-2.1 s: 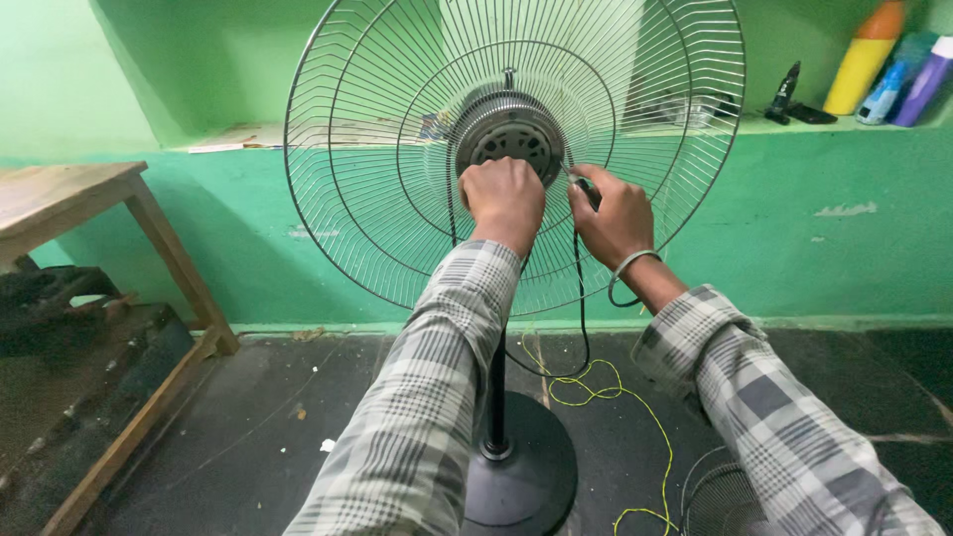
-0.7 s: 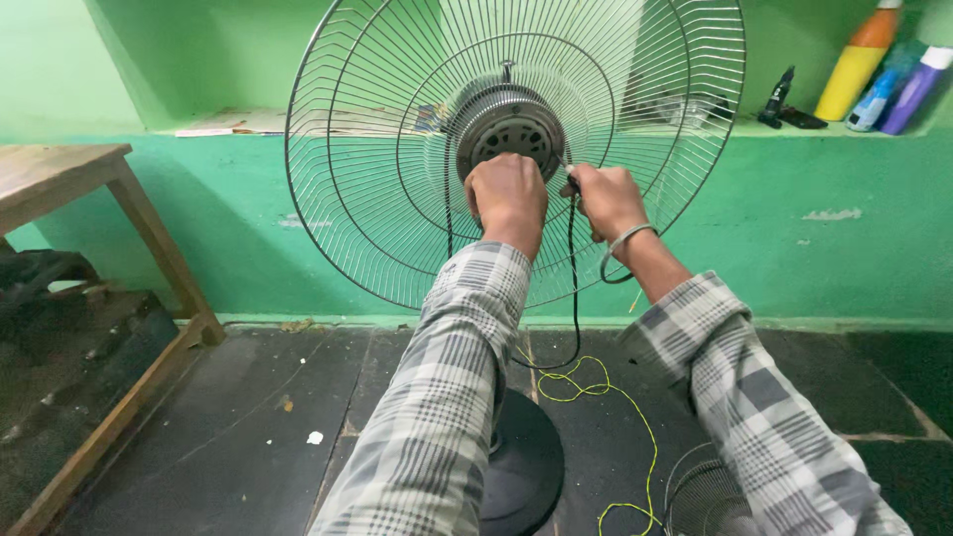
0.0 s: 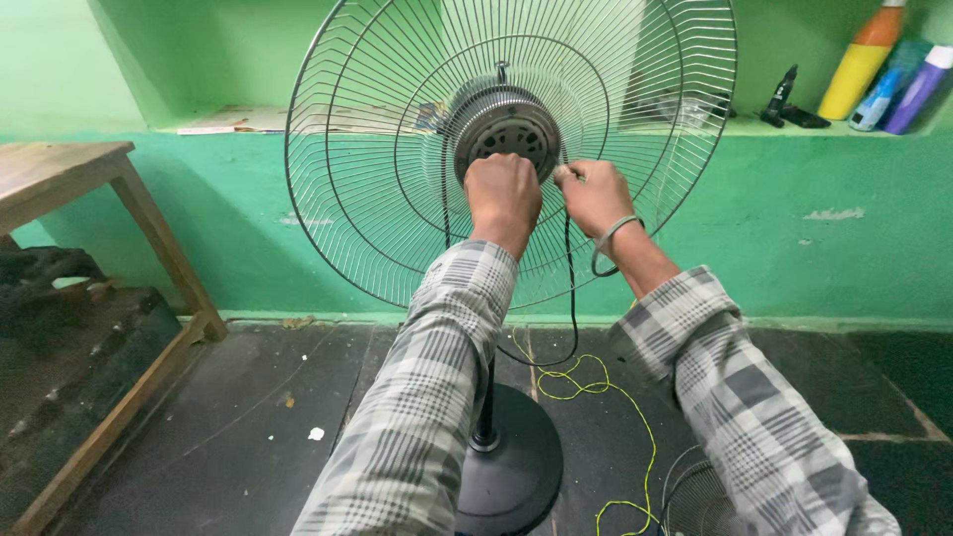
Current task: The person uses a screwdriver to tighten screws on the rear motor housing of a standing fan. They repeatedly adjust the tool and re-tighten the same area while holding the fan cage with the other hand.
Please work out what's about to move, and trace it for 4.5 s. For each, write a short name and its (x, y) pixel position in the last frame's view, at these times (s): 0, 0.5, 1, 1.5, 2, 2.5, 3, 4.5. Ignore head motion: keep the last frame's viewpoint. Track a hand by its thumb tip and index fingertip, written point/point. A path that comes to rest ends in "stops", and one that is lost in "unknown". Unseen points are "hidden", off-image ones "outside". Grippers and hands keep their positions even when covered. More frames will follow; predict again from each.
right hand: (556, 168)/(560, 174) (579, 166)/(556, 188) (574, 165)/(560, 176) (559, 165)/(555, 186) (575, 163)/(558, 177) (560, 162)/(554, 185) (570, 162)/(553, 179) (572, 184)/(572, 174)

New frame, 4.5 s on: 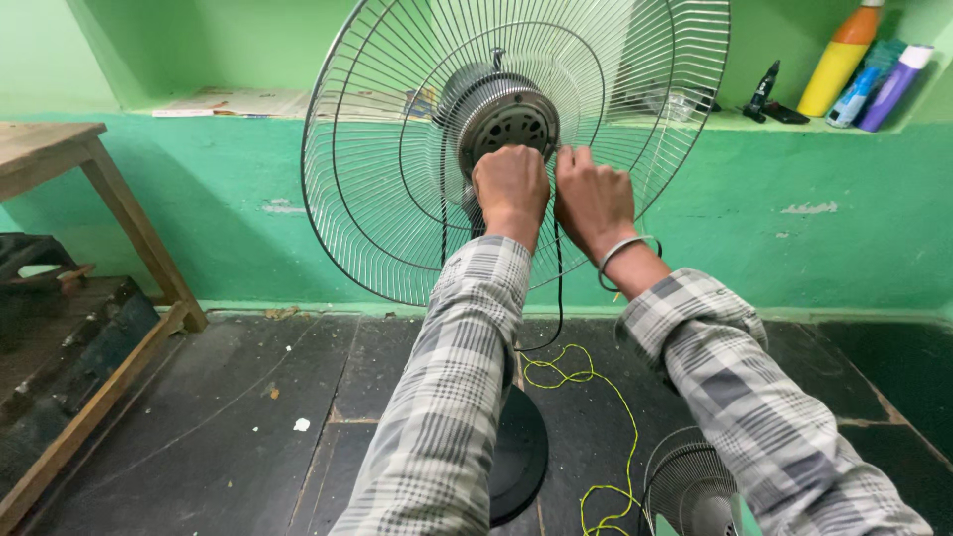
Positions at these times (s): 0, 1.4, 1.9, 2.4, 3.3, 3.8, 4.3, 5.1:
left hand: (528, 167)/(519, 183) (533, 168)/(519, 184) (533, 163)/(518, 179) (528, 168)/(509, 188) (513, 177)/(504, 177) (516, 180)/(504, 172) (514, 181)/(503, 174) (517, 171)/(507, 174)
right hand: (571, 173)/(571, 163) (560, 156)/(556, 162) (564, 165)/(572, 167) (563, 154)/(580, 167) (566, 159)/(559, 167) (564, 148)/(552, 161) (568, 146)/(558, 155) (569, 152)/(554, 164)

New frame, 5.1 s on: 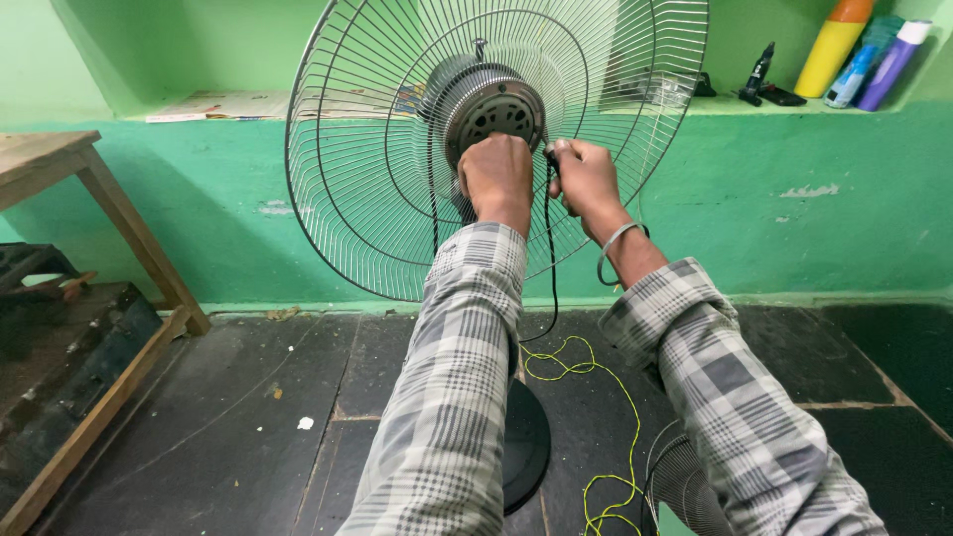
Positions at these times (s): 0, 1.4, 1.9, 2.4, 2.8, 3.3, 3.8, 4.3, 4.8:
right hand: (560, 144)/(545, 156) (559, 138)/(534, 147) (545, 156)/(552, 157) (548, 150)/(560, 142) (550, 145)/(569, 173) (547, 143)/(563, 177) (546, 142)/(563, 161) (545, 142)/(571, 176) (545, 141)/(566, 148)

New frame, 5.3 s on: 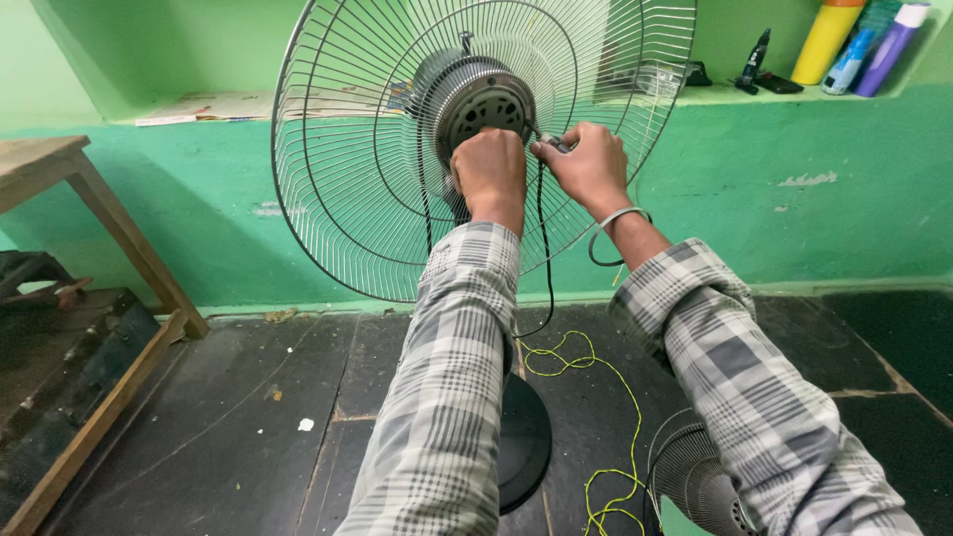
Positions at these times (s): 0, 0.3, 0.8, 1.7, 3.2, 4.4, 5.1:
right hand: (533, 140)/(563, 151) (546, 132)/(556, 168) (541, 140)/(570, 173) (540, 141)/(566, 157) (540, 151)/(564, 152) (543, 151)/(572, 155) (546, 142)/(553, 175)

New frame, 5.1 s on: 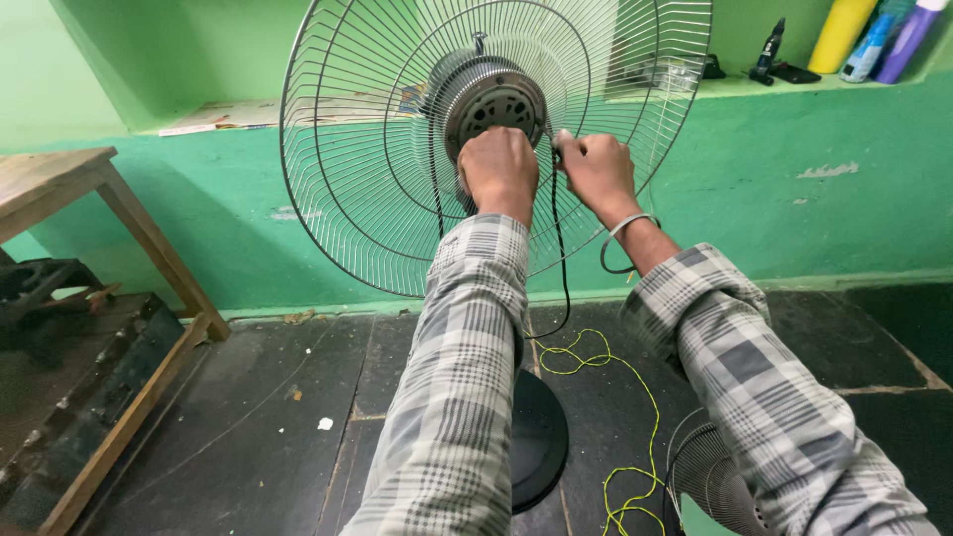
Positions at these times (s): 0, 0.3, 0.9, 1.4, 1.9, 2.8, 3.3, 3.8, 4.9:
right hand: (556, 136)/(564, 169) (551, 134)/(566, 169) (556, 132)/(557, 168) (548, 140)/(565, 176) (552, 138)/(570, 149) (549, 140)/(582, 159) (551, 141)/(583, 155) (554, 143)/(578, 164) (554, 144)/(564, 150)

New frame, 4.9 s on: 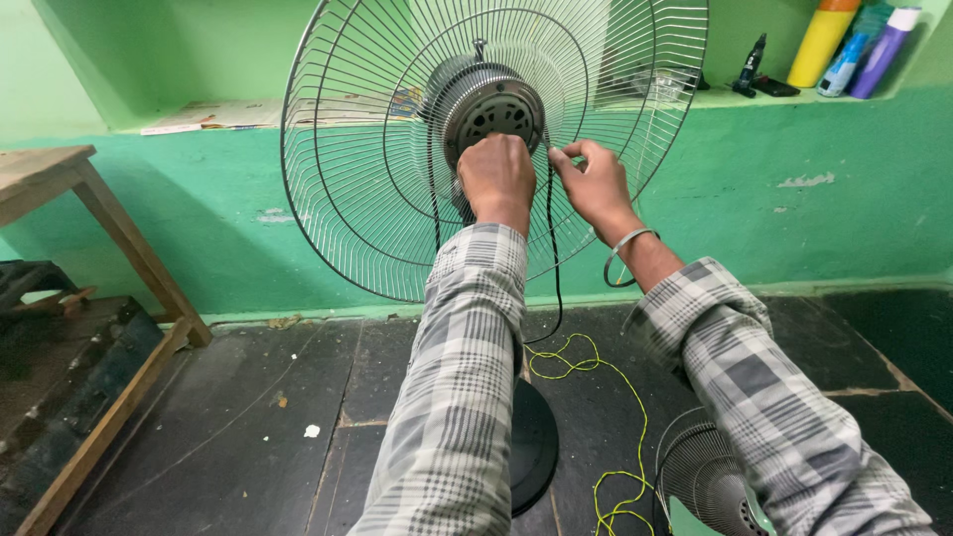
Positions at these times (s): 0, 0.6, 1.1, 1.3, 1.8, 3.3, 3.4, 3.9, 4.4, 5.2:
right hand: (551, 151)/(560, 157) (553, 149)/(562, 150) (560, 138)/(575, 175) (556, 146)/(566, 176) (553, 139)/(567, 176) (549, 154)/(547, 161) (547, 154)/(547, 159) (549, 152)/(549, 157) (549, 152)/(545, 161) (557, 144)/(551, 174)

